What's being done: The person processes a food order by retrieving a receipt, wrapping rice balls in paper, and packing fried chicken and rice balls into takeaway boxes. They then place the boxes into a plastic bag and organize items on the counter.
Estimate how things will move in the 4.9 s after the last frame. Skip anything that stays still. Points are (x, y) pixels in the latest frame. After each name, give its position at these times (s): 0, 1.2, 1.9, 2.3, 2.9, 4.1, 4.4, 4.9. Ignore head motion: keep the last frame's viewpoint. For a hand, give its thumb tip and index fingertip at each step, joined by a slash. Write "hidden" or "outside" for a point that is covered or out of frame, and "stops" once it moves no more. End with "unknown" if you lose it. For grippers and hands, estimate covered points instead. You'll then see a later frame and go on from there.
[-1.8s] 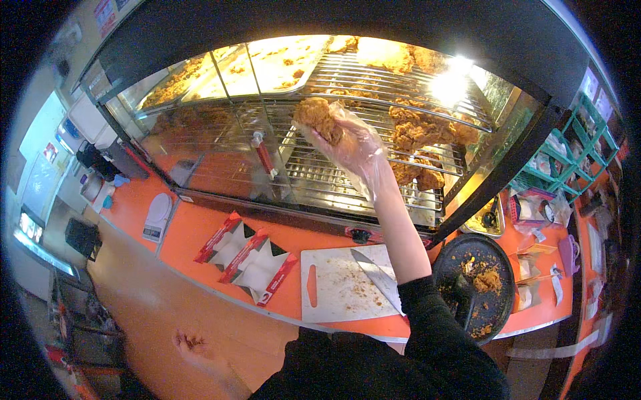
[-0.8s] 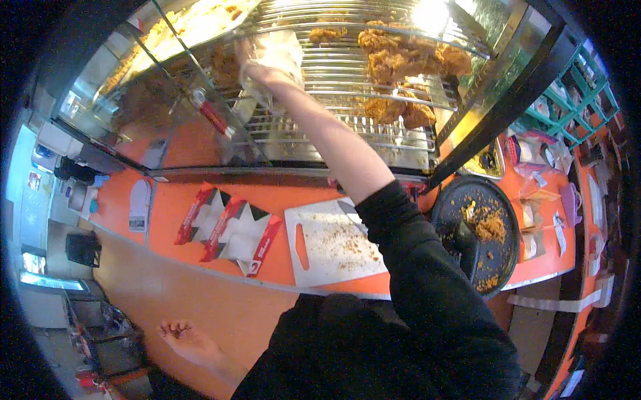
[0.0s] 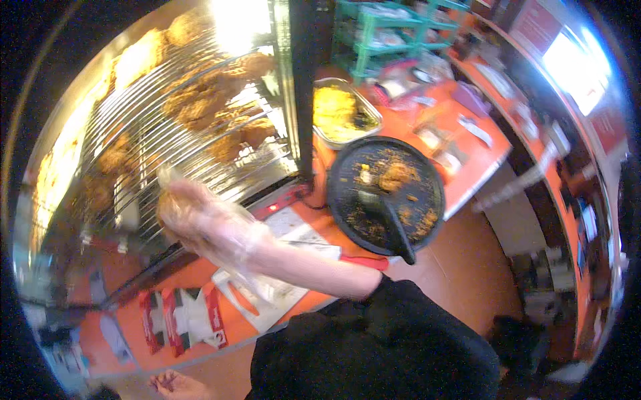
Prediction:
fried chicken piece: (176, 212) (409, 203) stops
black stone pestle: (386, 220) (386, 220) (386, 220) (386, 220) (374, 217) (427, 214) (436, 198) (426, 204)
left hand: (156, 377)/(150, 371) outside (141, 341)/(139, 334) (359, 308)/(351, 284) (266, 278)/(260, 260) (229, 303)/(239, 312) (233, 306)/(242, 315) (244, 302)/(251, 309)
right hand: (181, 220)/(178, 192) (139, 130)/(148, 116) (170, 200)/(181, 155) (362, 222)/(409, 190) (372, 233)/(389, 211) (431, 231)/(437, 196) (435, 216)/(443, 181) (426, 220)/(433, 189)

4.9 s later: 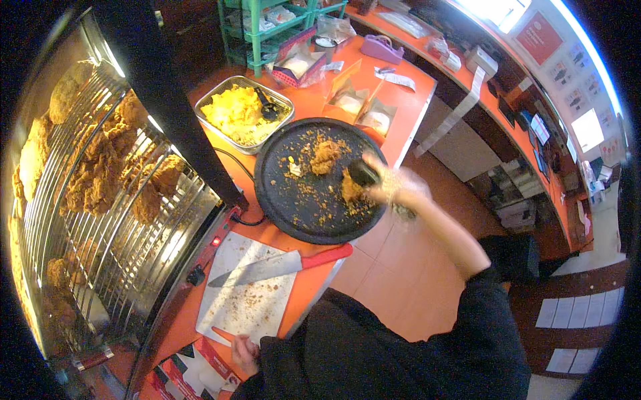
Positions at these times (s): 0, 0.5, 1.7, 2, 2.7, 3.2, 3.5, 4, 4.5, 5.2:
fried chicken piece: (324, 156) (324, 156) (324, 156) (324, 156) (324, 156) (324, 156) (323, 160) (285, 201) (231, 262) (190, 382)
black stone pestle: (367, 176) (357, 176) (338, 148) (335, 152) (328, 155) (302, 201) (317, 211) stops
left hand: (235, 339)/(245, 342) (230, 331)/(242, 331) (234, 326)/(247, 327) (228, 339)/(238, 336) (222, 362)/(231, 356) (224, 372)/(235, 363) (224, 378)/(234, 368) outside/(233, 390) (230, 363)/(198, 374) (237, 367)/(227, 372)
right hand: (372, 192)/(368, 157) (367, 195)/(361, 165) (343, 169)/(338, 133) (338, 173)/(329, 137) (331, 167)/(326, 131) (319, 218)/(310, 184) (315, 187)/(311, 166) (333, 161)/(315, 156) (231, 233)/(219, 228) (201, 383)/(190, 365)

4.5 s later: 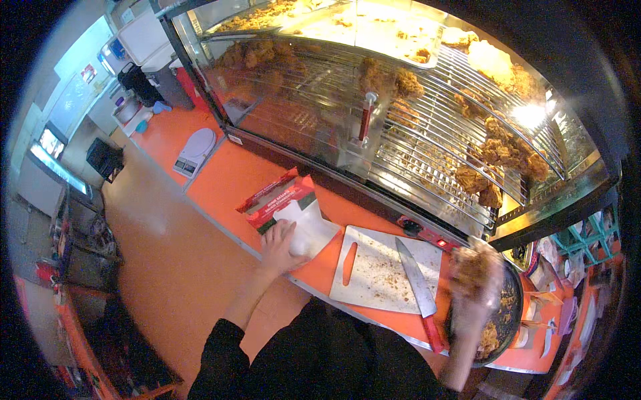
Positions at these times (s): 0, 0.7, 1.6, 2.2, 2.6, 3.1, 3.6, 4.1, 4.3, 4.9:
fried chicken piece: (471, 270) (315, 223) (518, 312) (551, 349) hidden hidden hidden hidden hidden hidden
fried chicken piece: (488, 339) (488, 339) (467, 332) (476, 336) (477, 331) (497, 333) (371, 260) (301, 235) (304, 225) (301, 235)
red takeaway box with rice ball: (298, 222) (288, 230) (495, 286) (541, 348) (542, 336) stops
red takeaway box with rice ball: (268, 196) (268, 196) (268, 196) (268, 196) (268, 196) (276, 201) (291, 234) (289, 232) (286, 231) (291, 234)
left hand: (308, 256)/(292, 222) (295, 260)/(282, 248) (485, 323)/(481, 301) (533, 363)/(536, 354) (453, 286)/(452, 275) (262, 204)/(256, 201) (277, 253)/(273, 232) (302, 259)/(282, 235) (302, 259)/(281, 236) (286, 267)/(272, 254)
right hand: (489, 266)/(481, 253) (301, 231)/(314, 219) (459, 335)/(466, 323) (466, 341)/(471, 324) (466, 341)/(462, 334) (475, 317)/(481, 313) (383, 232)/(359, 240) (299, 211)/(292, 219) (296, 213)/(297, 218) (297, 227)/(305, 216)

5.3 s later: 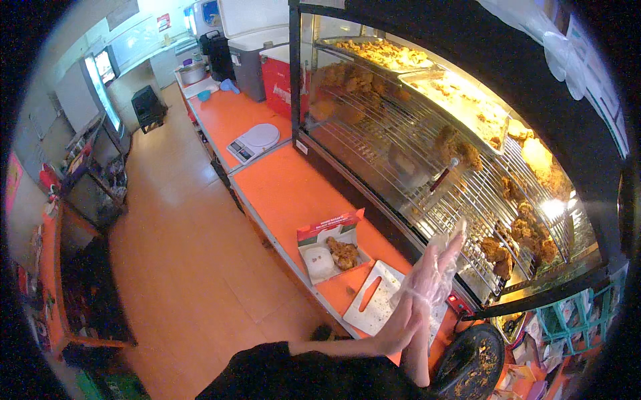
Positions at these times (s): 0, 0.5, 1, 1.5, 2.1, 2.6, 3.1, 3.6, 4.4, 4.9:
fried chicken piece: (343, 253) (343, 253) (343, 253) (343, 253) (319, 239) (394, 322) outside outside outside outside
red takeaway box with rice ball: (332, 250) (332, 250) (332, 250) (332, 250) (305, 231) (384, 314) outside outside (516, 398) (516, 398)
sliding glass door with red handle: (443, 175) (443, 175) (451, 185) (522, 276) hidden hidden hidden hidden hidden hidden
clear plastic glove: (433, 270) (460, 274) (501, 375) (445, 324) (421, 306) (438, 327) stops
left hand: (421, 308)/(421, 280) (427, 325)/(437, 308) (477, 216)/(446, 186) (394, 265)/(393, 246) (301, 249)/(287, 237) (380, 327)/(375, 305) outside outside outside outside
right hand: (432, 242)/(461, 232) (444, 306)/(454, 295) (478, 382)/(489, 385) (420, 344)/(444, 339) (395, 343)/(409, 332) outside outside outside/(523, 399) outside outside

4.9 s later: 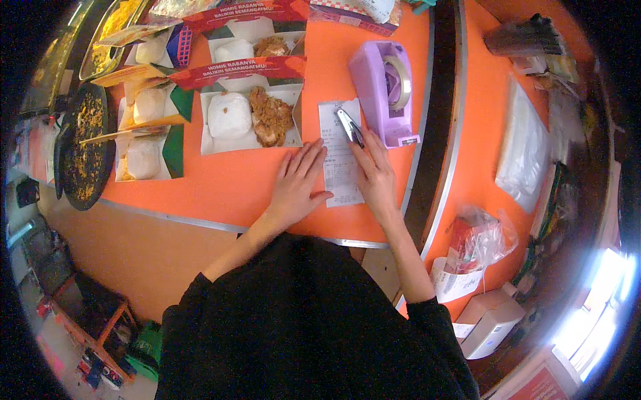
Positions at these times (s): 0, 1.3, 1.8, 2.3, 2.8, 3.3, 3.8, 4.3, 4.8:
red takeaway box with rice ball: (249, 112) (249, 112) (249, 112) (249, 112) (249, 112) (249, 112) (261, 112) (273, 116) (262, 123)
red sauce packet: hidden hidden hidden hidden outside (271, 40) stops
red sauce packet: hidden hidden hidden hidden outside (252, 109) (226, 131) stops
pink and purple checkered box with rice ball: (158, 47) (158, 47) (158, 47) (158, 47) (158, 47) (158, 47) (158, 47) (166, 5) outside
left hand: (327, 196)/(323, 150) (311, 183)/(313, 179) (240, 170)/(243, 189) (222, 165)/(234, 179) (210, 164)/(224, 176) (195, 161)/(206, 161) (229, 89)/(209, 72) (234, 106)/(226, 87) (242, 103)/(211, 77)
right hand: (362, 164)/(355, 146) (436, 110)/(416, 75) outside outside outside (264, 114)/(254, 95) (250, 31)/outside outside outside

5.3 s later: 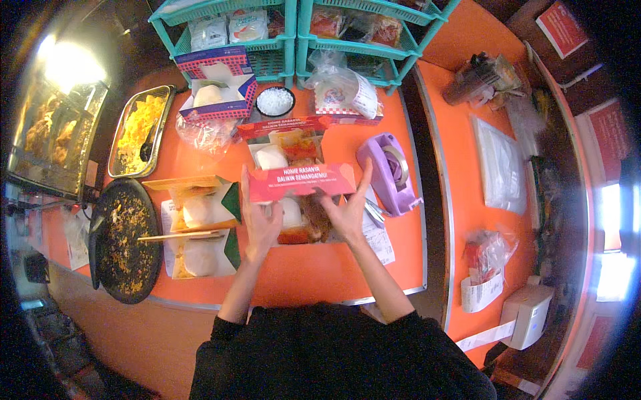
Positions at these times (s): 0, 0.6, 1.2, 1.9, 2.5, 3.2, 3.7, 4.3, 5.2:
fried chicken piece: (302, 157) (302, 157) (302, 157) (302, 157) (302, 157) (302, 157) (302, 157) (302, 157) (339, 278)
red takeaway box with rice ball: (286, 148) (286, 148) (286, 148) (286, 148) (286, 148) (286, 148) (286, 148) (288, 155) (319, 276)
red takeaway box with rice ball: (301, 204) (305, 266) (295, 259) (279, 254) (279, 265) (309, 271) (315, 262) (314, 264) hidden
red sauce packet: (298, 145) (298, 145) (298, 145) (298, 145) (298, 145) (298, 145) (298, 145) (298, 145) (335, 262)
white sticker label: hidden hidden hidden hidden (500, 326) (431, 306) (341, 298) (312, 289) hidden
left hand: (273, 197)/(249, 169) (263, 286)/(275, 277) (297, 299)/(302, 286) (253, 265)/(239, 250) (271, 278)/(245, 254) (285, 290)/(295, 282) (290, 302)/(303, 288) (297, 282)/(265, 262) (276, 287)/(267, 271)
right hand: (322, 194)/(362, 162) (350, 275)/(335, 269) (328, 286)/(289, 268) (295, 276)/(300, 233) (494, 332)/(503, 336) (435, 318)/(443, 316) (333, 301)/(357, 276) (316, 156)/(324, 155) (364, 249)/(360, 235)

